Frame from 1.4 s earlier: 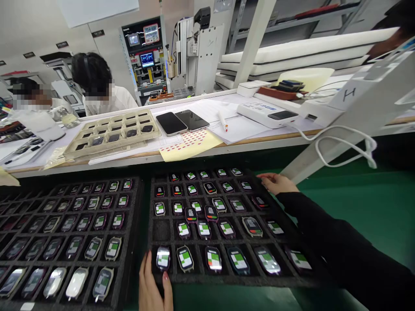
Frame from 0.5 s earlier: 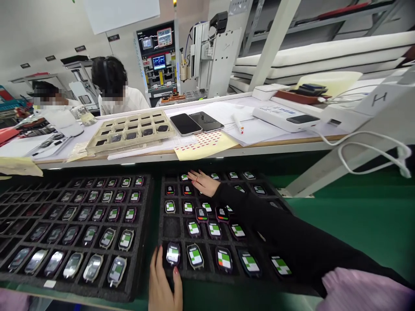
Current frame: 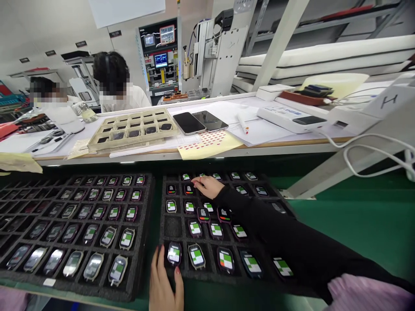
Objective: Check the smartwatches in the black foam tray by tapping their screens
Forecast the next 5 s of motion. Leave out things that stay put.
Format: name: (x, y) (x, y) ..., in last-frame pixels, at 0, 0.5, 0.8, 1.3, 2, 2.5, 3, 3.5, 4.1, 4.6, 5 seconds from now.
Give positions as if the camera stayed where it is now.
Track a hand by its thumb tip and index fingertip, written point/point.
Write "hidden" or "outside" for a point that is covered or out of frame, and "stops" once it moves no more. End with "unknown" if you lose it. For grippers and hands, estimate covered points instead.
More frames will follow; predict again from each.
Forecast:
silver-rimmed smartwatch: (222, 188) (222, 188) (222, 188) (222, 188) (222, 188) (222, 188) (222, 188) (222, 188) (222, 188) (241, 182) (252, 196)
right hand: (194, 182)/(190, 182) (192, 186)/(188, 187) (194, 191)/(188, 191) (177, 193)/(170, 190) (197, 198)/(189, 193) (229, 195)/(218, 193) (234, 187)/(227, 188) (221, 179)/(221, 185) (217, 181)/(218, 184) (244, 176)/(236, 176) (252, 191)/(246, 189)

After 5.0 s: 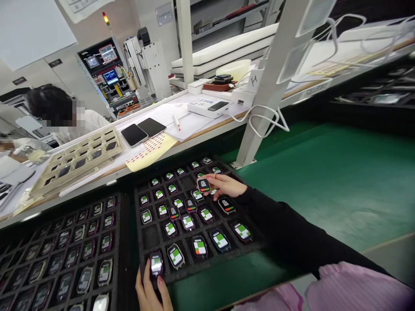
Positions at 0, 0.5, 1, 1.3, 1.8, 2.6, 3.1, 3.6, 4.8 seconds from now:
right hand: (203, 180)/(199, 180) (207, 195)/(198, 180) (203, 196)/(197, 180) stops

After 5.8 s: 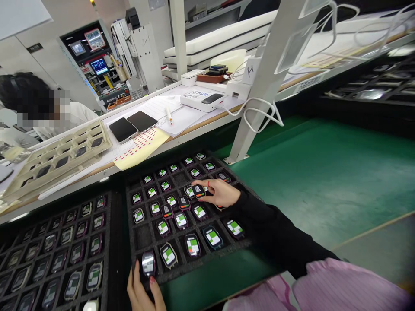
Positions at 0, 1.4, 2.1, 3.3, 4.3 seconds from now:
right hand: (199, 199)/(191, 185) (202, 201)/(194, 190) (204, 196)/(208, 192) (241, 175)/(221, 176) (238, 178)/(218, 177)

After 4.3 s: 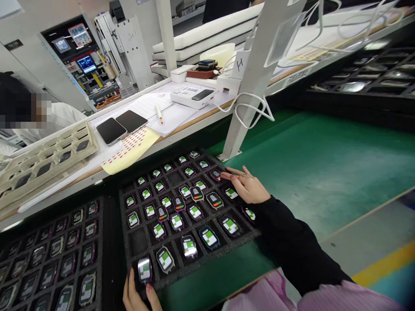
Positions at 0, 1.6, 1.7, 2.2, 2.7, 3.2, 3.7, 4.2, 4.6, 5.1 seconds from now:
purple-rimmed smartwatch: (216, 175) (216, 175) (216, 175) (214, 178) (203, 170) (200, 172) stops
large silver-rimmed smartwatch: (215, 200) (215, 200) (215, 200) (215, 200) (215, 200) (215, 200) (215, 200) (215, 200) (213, 204) (197, 187)
right hand: (231, 176)/(212, 176) (222, 168)/(225, 177) (218, 168)/(223, 174) (210, 170)/(214, 175) (200, 163)/(210, 170) (199, 164)/(200, 168) (210, 170)/(206, 174) (211, 192)/(217, 197) (206, 195)/(207, 201) (190, 180)/(197, 186)

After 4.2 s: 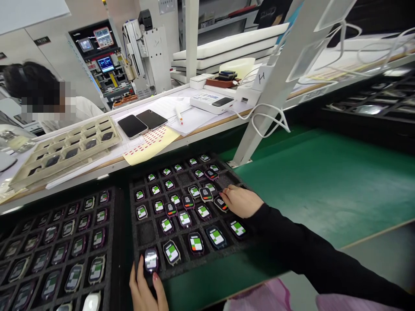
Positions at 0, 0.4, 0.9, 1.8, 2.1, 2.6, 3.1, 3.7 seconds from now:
large silver-rimmed smartwatch: (221, 204) (222, 206) (209, 186) (160, 179) stops
right hand: (222, 193)/(226, 199) (217, 196)/(216, 202) (204, 178)/(209, 185) (161, 173)/(162, 178) (169, 175)/(167, 178) (190, 211)/(182, 193) (212, 178)/(210, 167) (210, 181)/(207, 167)

